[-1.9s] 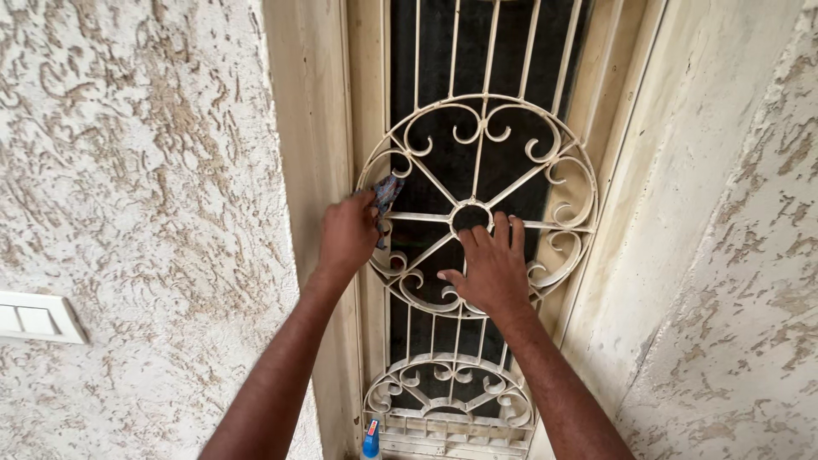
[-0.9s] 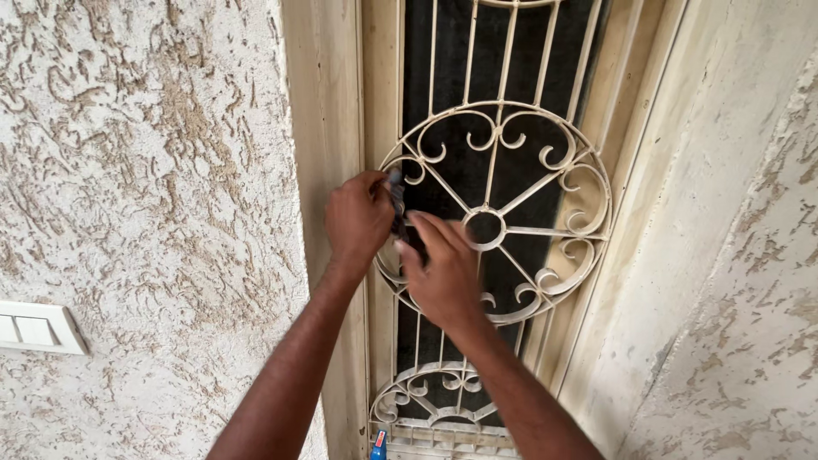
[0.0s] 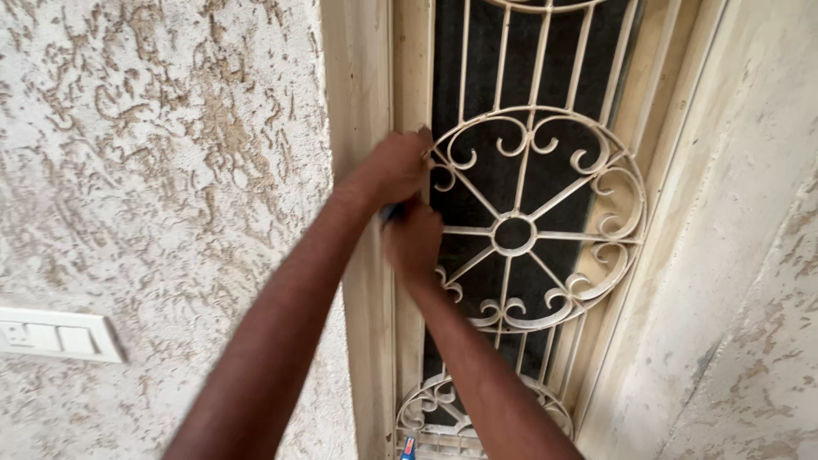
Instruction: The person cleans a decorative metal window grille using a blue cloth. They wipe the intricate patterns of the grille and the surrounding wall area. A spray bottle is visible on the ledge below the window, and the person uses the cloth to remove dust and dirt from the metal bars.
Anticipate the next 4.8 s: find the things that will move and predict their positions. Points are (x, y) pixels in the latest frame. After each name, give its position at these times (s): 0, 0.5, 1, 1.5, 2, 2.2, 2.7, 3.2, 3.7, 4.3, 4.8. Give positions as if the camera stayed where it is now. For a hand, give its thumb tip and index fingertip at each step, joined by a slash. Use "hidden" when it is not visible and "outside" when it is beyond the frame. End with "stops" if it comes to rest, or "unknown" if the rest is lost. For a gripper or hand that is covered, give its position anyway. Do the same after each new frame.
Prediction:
blue checked cloth: (392, 213) (428, 254) (414, 208) (396, 138) (420, 159) (429, 167) (449, 184) (468, 203) (482, 209) (472, 179) (505, 206)
left hand: (417, 160)/(425, 149) (410, 162)/(413, 164) (407, 157)/(402, 176) (403, 200)/(406, 189) (407, 142)/(395, 115) (414, 132)/(403, 123) (433, 163)/(423, 161) (415, 174)/(419, 146) (409, 179)/(416, 151) (402, 179)/(410, 143) (402, 184)/(412, 145)
right hand: (389, 207)/(403, 191) (444, 271)/(444, 271) (402, 228)/(402, 207) (414, 159)/(407, 137) (406, 201)/(398, 180) (418, 225)/(415, 224) (459, 204)/(461, 170) (484, 211)/(483, 206) (484, 229)/(477, 195) (488, 208)/(491, 155) (521, 218)/(501, 191)

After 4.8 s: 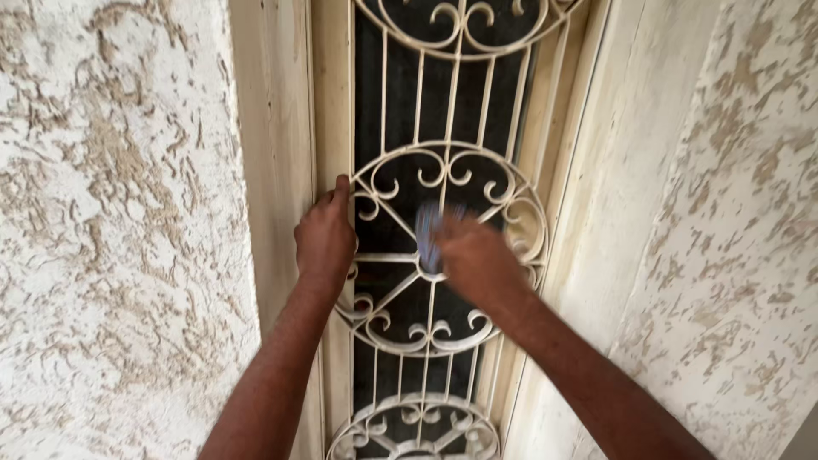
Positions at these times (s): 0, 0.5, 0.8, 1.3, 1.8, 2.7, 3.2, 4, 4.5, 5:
blue checked cloth: (435, 235) (424, 196) (430, 163) (434, 233) (430, 125) (496, 156) (509, 204) (508, 187) (523, 248) (523, 342)
left hand: (332, 219)/(340, 179) (331, 216)/(337, 177) (330, 213)/(334, 175) (330, 216)/(336, 176) (336, 219)/(338, 176) (331, 220)/(337, 172) (326, 224)/(334, 177) (431, 247)/(411, 224) (421, 242)/(415, 227) (438, 244)/(431, 235)
right hand: (451, 247)/(430, 221) (420, 223)/(418, 213) (454, 179)/(442, 137) (439, 263)/(436, 236) (449, 148)/(465, 103) (502, 158)/(517, 130) (522, 225)/(516, 198) (524, 213)/(520, 169) (536, 267)/(542, 230) (517, 358)/(528, 330)

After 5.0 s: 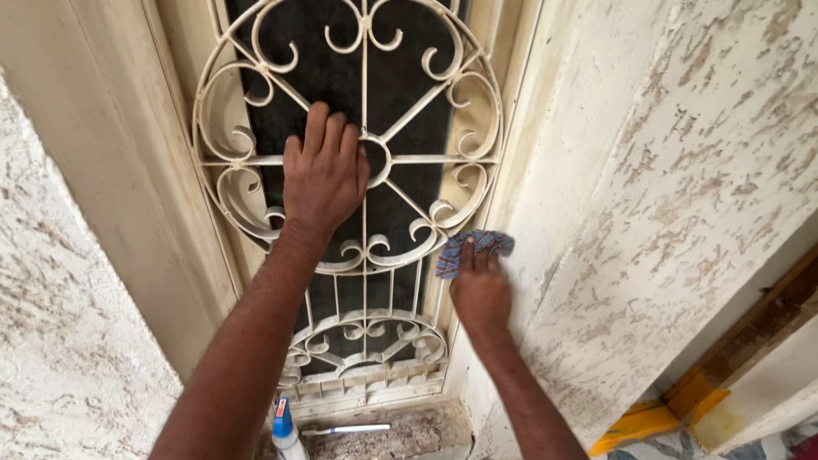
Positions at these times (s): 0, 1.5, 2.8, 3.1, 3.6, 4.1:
blue checked cloth: (469, 252) (446, 252) (431, 270) (429, 308) (460, 308) (448, 321)
left hand: (358, 146)/(347, 133) (357, 150)/(347, 127) (362, 151)/(344, 127) (362, 152)/(345, 128) (366, 156)/(351, 131) (365, 161)/(350, 138)
right hand: (462, 269)/(474, 238) (449, 260)/(453, 232) (443, 264)/(456, 237) (437, 309)/(447, 292) (435, 292)/(442, 274) (449, 342)/(452, 313)

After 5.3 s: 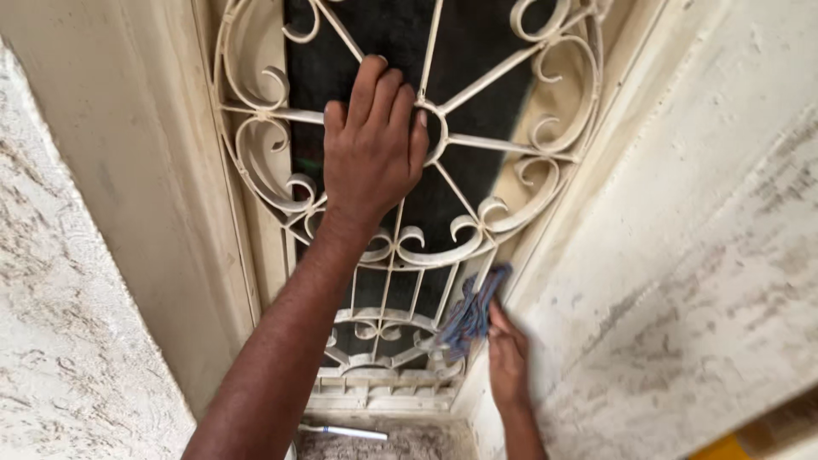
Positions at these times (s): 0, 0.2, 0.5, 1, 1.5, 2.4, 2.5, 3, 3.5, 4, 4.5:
blue checked cloth: (473, 313) (477, 291) (480, 252) (465, 311) (469, 332) (423, 416) (421, 423) (430, 420) (428, 419) (431, 419) (429, 426)
spray bottle with blue nozzle: (309, 432) (309, 432) (309, 432) (309, 432) (309, 432) (309, 432) (309, 432) (309, 423) (363, 422) (386, 416) (389, 351)
left hand: (420, 117)/(402, 88) (417, 120)/(399, 91) (418, 113)/(398, 86) (422, 116)/(403, 85) (432, 150)/(407, 93) (343, 451)/(325, 453) (327, 451)/(290, 451) (342, 410)/(324, 396) (387, 399)/(381, 395) (407, 385)/(403, 376) (429, 290)/(419, 315)
right hand: (496, 325)/(493, 292) (474, 303)/(507, 269) (495, 248)/(515, 218) (477, 303)/(480, 304) (480, 328)/(483, 311) (420, 425)/(429, 408) (425, 424)/(429, 409) (436, 419)/(437, 405) stops

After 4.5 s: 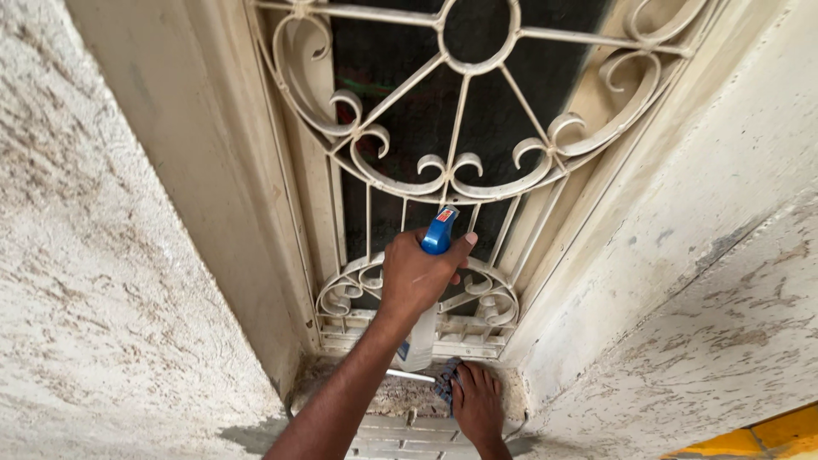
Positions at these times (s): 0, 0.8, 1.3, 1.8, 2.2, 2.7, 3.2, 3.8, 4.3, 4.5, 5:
blue checked cloth: (449, 382) (452, 381) (450, 386) (530, 257) (510, 260) (557, 272) (537, 275) (552, 310) (556, 310) (558, 312) (583, 281)
spray bottle with blue nozzle: (423, 295) (428, 284) (399, 286) (373, 317) (407, 336) (444, 346) (485, 326) (515, 278) (521, 282) (513, 279) (498, 289)
left hand: (472, 238)/(458, 264) (467, 233)/(454, 249) (439, 251)/(429, 252) (413, 277)/(403, 280) (448, 304)/(444, 305) (489, 309)/(478, 307) (522, 278)/(508, 286) (561, 229)/(546, 234) (592, 248)/(557, 243) (583, 234)/(548, 245) (564, 247)/(528, 254)
right hand: (454, 382)/(460, 366) (458, 384)/(464, 369) (457, 384)/(461, 371) (551, 265)/(571, 249) (523, 262)/(538, 232) (530, 282)/(564, 251) (534, 278)/(541, 253) (559, 305)/(568, 283) (565, 304)/(570, 286) (568, 306)/(572, 286) (594, 283)/(606, 256)

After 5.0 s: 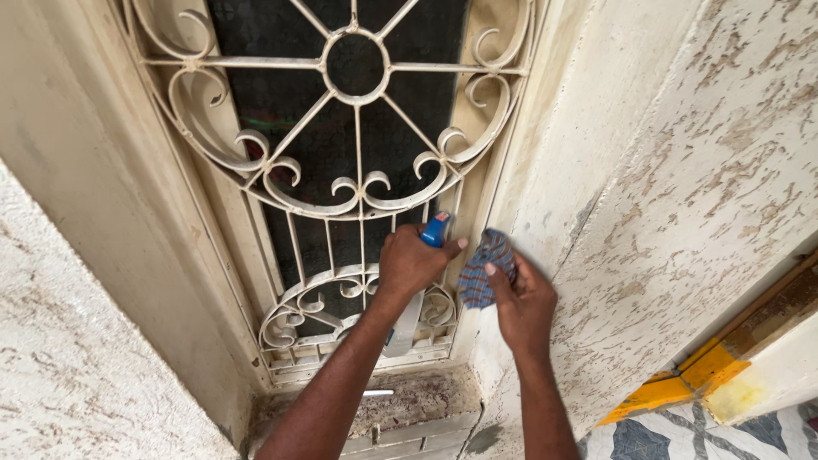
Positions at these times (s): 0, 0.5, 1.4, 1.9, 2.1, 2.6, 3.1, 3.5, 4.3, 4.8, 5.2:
blue checked cloth: (487, 270) (491, 226) (442, 265) (441, 276) (446, 232) (435, 267) (441, 285) (443, 287) (444, 264) (434, 211) (425, 258)
spray bottle with blue nozzle: (414, 287) (402, 323) (389, 344) (398, 352) (395, 359) (389, 361) (387, 350) (392, 297) (374, 313) (366, 310) (367, 312)
left hand: (465, 244)/(439, 255) (449, 289)/(430, 296) (422, 310)/(416, 306) (428, 320)/(425, 317) (424, 327)/(422, 322) (418, 327)/(416, 322) (424, 310)/(417, 311) (442, 253)/(423, 259) (419, 272)/(398, 278) (399, 278)/(399, 277) (397, 280)/(399, 281)
right hand: (494, 269)/(501, 246) (497, 223)/(510, 198) (444, 259)/(443, 257) (444, 284)/(448, 271) (455, 225)/(451, 220) (436, 266)/(442, 263) (449, 291)/(449, 281) (450, 294)/(449, 287) (450, 263)/(454, 252) (422, 225)/(431, 216) (420, 256)/(426, 262)

